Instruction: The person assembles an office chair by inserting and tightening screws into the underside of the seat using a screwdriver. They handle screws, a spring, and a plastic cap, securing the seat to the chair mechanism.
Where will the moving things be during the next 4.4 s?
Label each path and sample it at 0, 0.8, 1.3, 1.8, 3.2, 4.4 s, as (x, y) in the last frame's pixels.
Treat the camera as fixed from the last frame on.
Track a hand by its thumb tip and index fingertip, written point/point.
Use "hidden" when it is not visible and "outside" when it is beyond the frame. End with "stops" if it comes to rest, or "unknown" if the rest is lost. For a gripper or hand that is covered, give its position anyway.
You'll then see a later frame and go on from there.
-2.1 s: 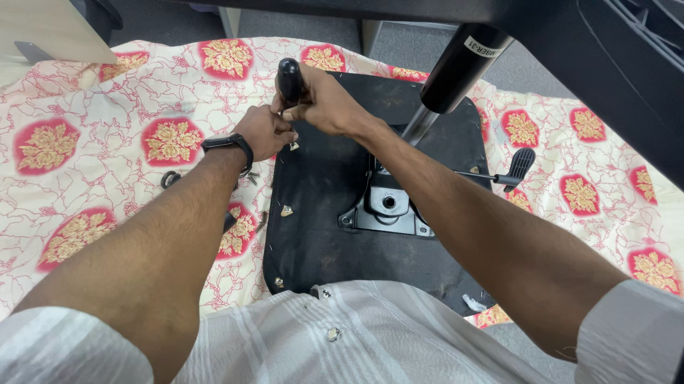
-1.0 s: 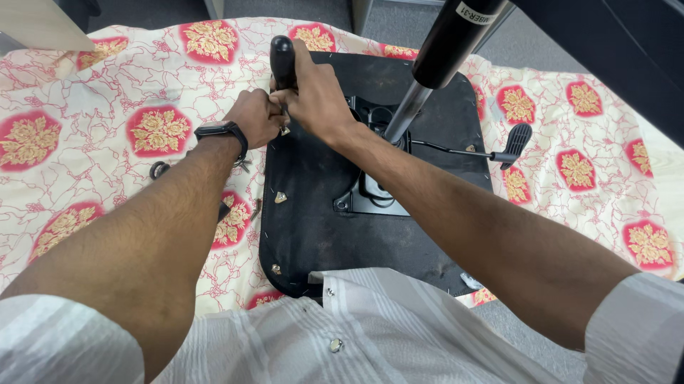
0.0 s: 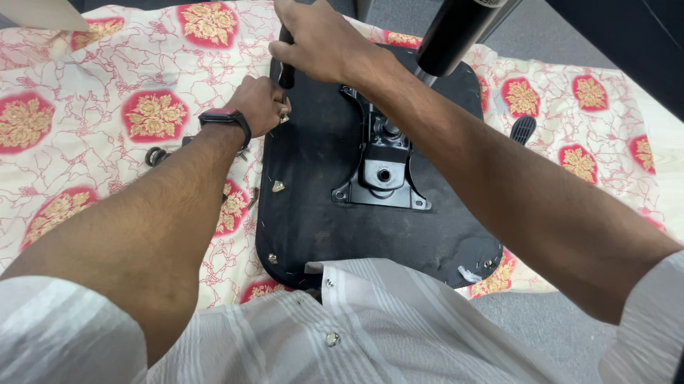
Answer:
black-handled screwdriver: (285, 66) (283, 67) hidden hidden (311, 145) (318, 140)
left hand: (281, 107)/(285, 111) (298, 94)/(276, 98) (302, 92)/(293, 94) (303, 96)/(295, 95) (292, 147)/(291, 120) (260, 177)/(258, 168)
right hand: (267, 41)/(287, 30) (298, 65)/(300, 58) (302, 79)/(293, 73) (300, 73)/(302, 63) (287, 149)/(295, 134) (289, 149)/(292, 141)

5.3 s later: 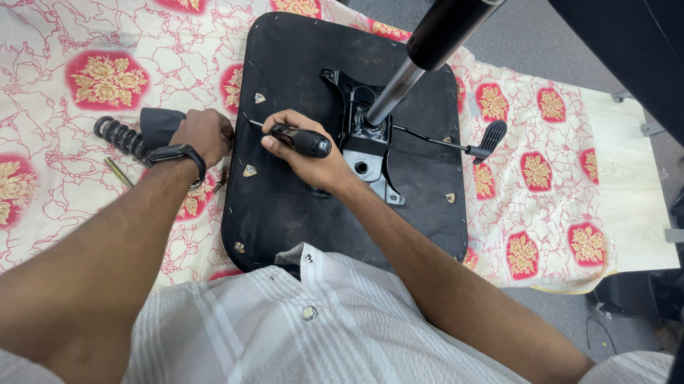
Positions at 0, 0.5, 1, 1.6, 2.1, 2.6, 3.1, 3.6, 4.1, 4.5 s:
black-handled screwdriver: (296, 138) (293, 141) (296, 143) (291, 146) (294, 147) (291, 149) (291, 150) (289, 150) (286, 152) (283, 154)
large tapered black plastic cap: (161, 125) (161, 125) (156, 104) (153, 67) stops
black coil spring: (121, 137) (121, 137) (121, 137) (121, 137) (148, 150) (127, 115) stops
short black plastic sleeve: (158, 192) (158, 192) (158, 192) (158, 192) (121, 185) stops
left hand: (224, 143)/(229, 134) (215, 193)/(220, 169) (174, 152)/(174, 129) (141, 99)/(142, 101) (152, 161)/(159, 140) (107, 145)/(110, 138) (149, 166)/(124, 159) (124, 146)/(113, 144) (147, 155)/(139, 150) (153, 169)/(149, 158)
right hand: (260, 141)/(264, 133) (258, 147)/(264, 139) (263, 145)/(267, 136) (260, 148)/(266, 143) (261, 148)/(267, 141) (258, 149)/(265, 144) (257, 151)/(262, 144) stops

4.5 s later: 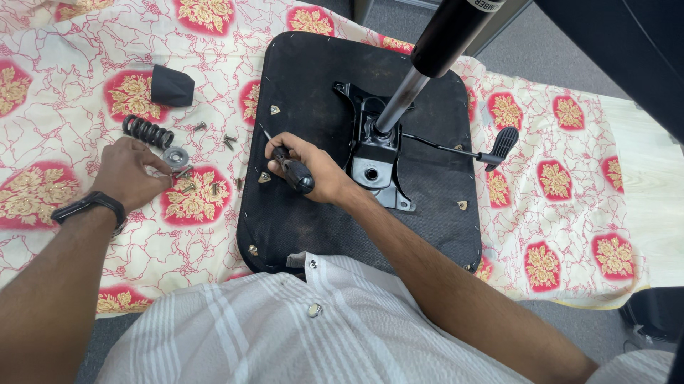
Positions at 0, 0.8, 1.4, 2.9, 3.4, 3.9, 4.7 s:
black-handled screwdriver: (291, 166) (288, 170) (290, 170) (289, 172) (309, 159) (339, 153) (372, 149)
bunch of short screws: (181, 175) (181, 175) (182, 177) (185, 156) (239, 136) (298, 145) (316, 151)
left hand: (169, 182)/(166, 171) (175, 167)/(180, 162) (171, 167)/(179, 164) (193, 161)/(194, 156) (242, 135)/(249, 126) (314, 154)/(306, 148) (302, 166)/(302, 134)
right hand: (266, 166)/(268, 160) (268, 167)/(267, 161) (269, 168)/(268, 160) (271, 170)/(267, 162) (286, 144)/(292, 145) (310, 141)/(311, 152) (342, 137)/(338, 144)

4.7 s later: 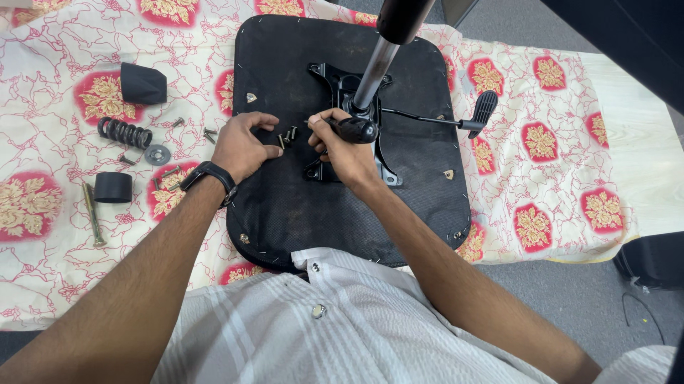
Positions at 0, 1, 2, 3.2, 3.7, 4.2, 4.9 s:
black-handled screwdriver: (344, 128) (348, 135) (341, 143) (450, 157) (476, 171) (457, 169) (466, 153)
short metal screw: (281, 140) (279, 142) (270, 139) (397, 175) (419, 185) (416, 184) (415, 178)
left hand: (279, 154)/(275, 122) (282, 153)/(277, 134) (275, 146)/(268, 136) (400, 180)/(400, 167) (418, 188)/(419, 178) (419, 189)/(419, 178) (412, 183)/(414, 174)
right hand: (312, 119)/(310, 127) (320, 129)/(312, 147) (310, 143)/(309, 151) (424, 161)/(423, 170) (455, 178)/(454, 184) (446, 184)/(446, 181) (444, 170)/(442, 171)

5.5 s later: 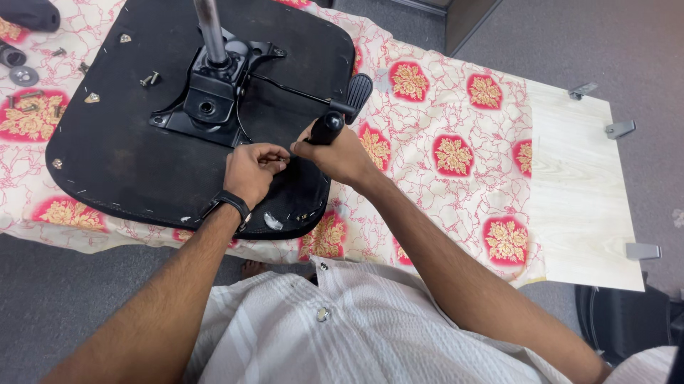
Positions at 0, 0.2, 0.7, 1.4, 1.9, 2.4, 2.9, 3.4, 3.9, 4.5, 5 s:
black-handled screwdriver: (321, 133) (317, 136) (318, 128) (329, 132) (330, 133) (331, 130) (329, 130) (337, 135) (337, 121) (323, 137) (307, 156)
short metal screw: (286, 159) (285, 161) (290, 169) (307, 208) (310, 208) (309, 205) (311, 207) (311, 200) (308, 202) (306, 199) (306, 197)
left hand: (282, 163)/(286, 155) (282, 163)/(287, 155) (291, 173)/(293, 160) (309, 213)/(308, 202) (309, 212)/(310, 200) (309, 210)/(309, 198) (311, 212)/(312, 200) (313, 207)/(312, 193) (312, 208)/(303, 188) (306, 205)/(294, 187) (312, 205)/(301, 197)
right hand: (295, 151)/(304, 151) (292, 151)/(299, 152) (300, 145)/(303, 146) (313, 154)/(315, 148) (312, 155)/(318, 149) (313, 149)/(320, 146) (311, 149)/(319, 152) (315, 150)/(325, 147) (316, 146)/(329, 145) (312, 170)/(324, 160) (296, 191)/(310, 173)

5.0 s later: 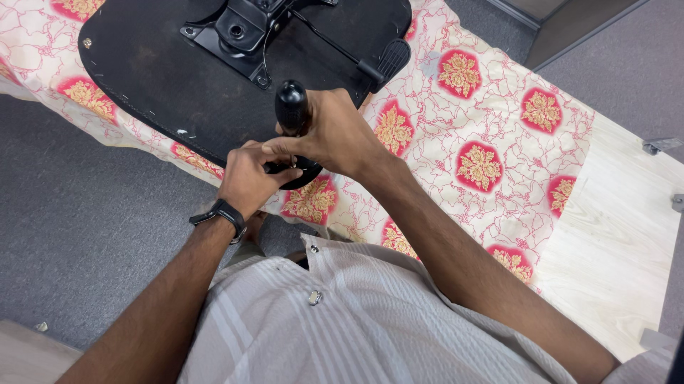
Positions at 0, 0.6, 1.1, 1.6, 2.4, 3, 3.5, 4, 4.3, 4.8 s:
black-handled screwdriver: (293, 117) (283, 118) (273, 120) (267, 123) (290, 126) (283, 138) (290, 136) (302, 141) (288, 145) (309, 143)
left hand: (297, 175)/(289, 163) (296, 176)/(290, 160) (297, 178)/(288, 166) (295, 174)/(288, 163) (292, 178)/(288, 170) (293, 185)/(288, 174) (286, 183)/(287, 178) (292, 191)/(290, 179) (290, 177)/(289, 171) (295, 178)/(294, 172)
right hand: (271, 150)/(292, 137) (262, 152)/(279, 135) (268, 162)/(281, 137) (265, 162)/(272, 141) (267, 164)/(284, 144) (256, 168)/(271, 146) (263, 164)/(282, 154) (272, 169)/(285, 154) (279, 171)/(270, 158) (276, 170)/(292, 156)

